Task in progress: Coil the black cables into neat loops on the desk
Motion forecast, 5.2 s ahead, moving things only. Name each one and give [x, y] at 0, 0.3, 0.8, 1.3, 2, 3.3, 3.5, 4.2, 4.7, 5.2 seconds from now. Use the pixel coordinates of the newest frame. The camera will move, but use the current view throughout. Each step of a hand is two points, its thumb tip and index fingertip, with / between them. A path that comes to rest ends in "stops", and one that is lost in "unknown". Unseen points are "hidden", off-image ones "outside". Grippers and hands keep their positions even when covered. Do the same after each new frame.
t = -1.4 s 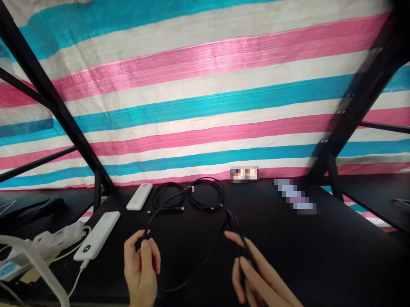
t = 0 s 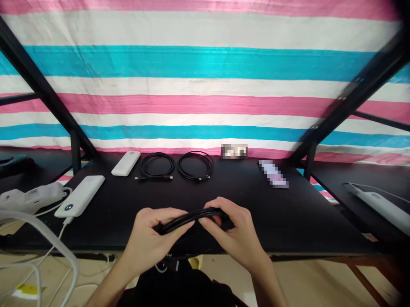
black cable: [193, 223] [198, 226] [182, 198] [197, 223] [203, 234] [188, 190] [199, 209] [196, 197] [208, 183] [195, 184]
left hand: [190, 223]/[190, 223] [175, 210]/[173, 220] [153, 198]/[151, 231] [173, 202]/[174, 211] [190, 233]/[178, 251] [164, 201]/[169, 216] [164, 205]/[164, 207] [178, 212]/[176, 205] [182, 197]/[183, 192] [186, 189]/[181, 189]
right hand: [198, 220]/[202, 216] [227, 205]/[230, 219] [214, 204]/[221, 223] [222, 205]/[233, 221] [215, 225]/[211, 225] [206, 201]/[205, 212] [219, 201]/[217, 193] [219, 191]/[230, 205] [223, 189]/[233, 206] [209, 188]/[208, 184]

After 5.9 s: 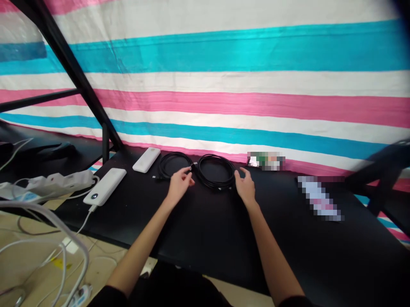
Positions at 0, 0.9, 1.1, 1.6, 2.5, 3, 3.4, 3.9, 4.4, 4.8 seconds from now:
thick black HDMI cable: [174, 166] [156, 180] [187, 192] [193, 215] [200, 228] [221, 262] [261, 295] [240, 260] [240, 230] [231, 233]
left hand: [194, 173]/[192, 168] [167, 188]/[167, 193] [180, 197]/[177, 204] [195, 210]/[201, 207] [148, 218]/[159, 223] [171, 267]/[173, 277] [151, 292]/[151, 303] [152, 263]/[152, 271] [171, 237]/[167, 251] [170, 238]/[169, 238]
right hand: [236, 172]/[240, 169] [239, 170]/[240, 171] [248, 168]/[246, 169] [198, 219]/[199, 192] [230, 251]/[218, 249] [287, 301]/[265, 294] outside outside/[335, 289] unknown

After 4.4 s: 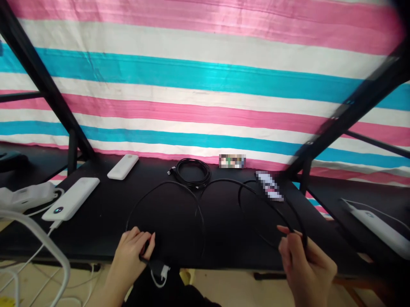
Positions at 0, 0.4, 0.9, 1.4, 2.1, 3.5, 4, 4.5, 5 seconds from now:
thick black HDMI cable: [215, 217] [207, 220] [208, 218] [212, 219] [205, 221] [199, 231] [183, 228] [172, 235] [178, 236]
left hand: [153, 235]/[149, 250] [151, 240]/[151, 240] [155, 234]/[155, 221] [144, 242]/[148, 231] [119, 230]/[131, 230] [124, 222]/[127, 240] [101, 222]/[105, 244] [116, 230]/[123, 247] [93, 223]/[87, 221]

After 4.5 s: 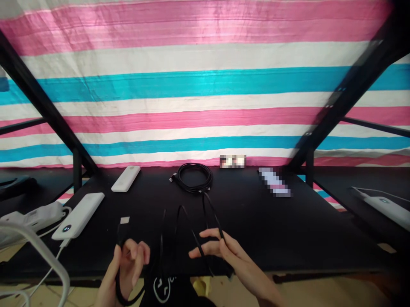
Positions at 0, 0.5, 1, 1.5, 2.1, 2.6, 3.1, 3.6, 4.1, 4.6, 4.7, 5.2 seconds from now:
thick black HDMI cable: [176, 243] [182, 244] [189, 244] [186, 238] [182, 251] [187, 245] [187, 242] [190, 241] [210, 228] [204, 228] [203, 218] [194, 222]
left hand: [121, 243]/[130, 259] [100, 238]/[93, 236] [169, 232]/[189, 230] [182, 247]/[188, 241] unknown
right hand: [217, 234]/[199, 235] [242, 227]/[230, 221] [176, 291]/[177, 256] [171, 284]/[172, 243] [194, 240]/[202, 204] [219, 216]/[213, 228] [205, 215]/[204, 222] [206, 220]/[203, 227] [233, 213]/[227, 214] [215, 214]/[211, 215] [215, 212]/[211, 212] [201, 219]/[201, 218]

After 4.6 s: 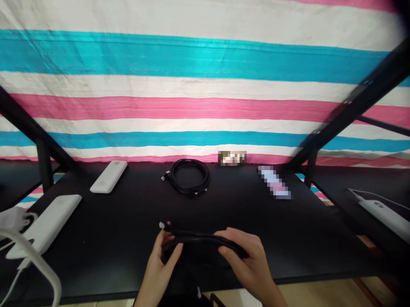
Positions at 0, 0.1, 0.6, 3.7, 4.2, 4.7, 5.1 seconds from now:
thick black HDMI cable: [202, 247] [202, 245] [192, 252] [186, 295] [189, 279] [180, 246] [182, 236]
left hand: [178, 240]/[169, 226] [174, 237]/[150, 218] [173, 233]/[160, 261] unknown
right hand: [218, 240]/[213, 240] [218, 238]/[213, 236] [201, 251]/[201, 249] [224, 257]/[211, 253] [215, 247]/[205, 246] [208, 229]/[212, 254] [206, 230]/[217, 265]

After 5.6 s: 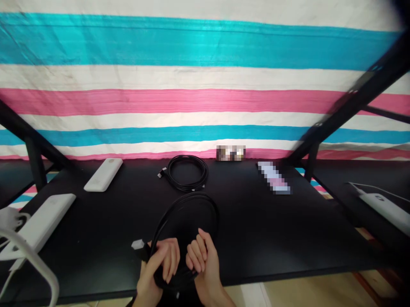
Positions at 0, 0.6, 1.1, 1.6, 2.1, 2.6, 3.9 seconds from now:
thick black HDMI cable: [184, 239] [182, 223] [181, 224] [179, 229] [178, 229] [179, 230] [181, 235]
left hand: [171, 244]/[166, 281] [161, 220]/[167, 245] [158, 224]/[163, 247] [161, 230]/[162, 254] [161, 232]/[161, 256] [165, 232]/[161, 263] [166, 227]/[155, 258]
right hand: [199, 228]/[207, 258] [198, 219]/[197, 241] [197, 220]/[195, 242] [197, 223]/[194, 242] [196, 223]/[194, 242] [193, 220]/[195, 231] [198, 216]/[197, 217]

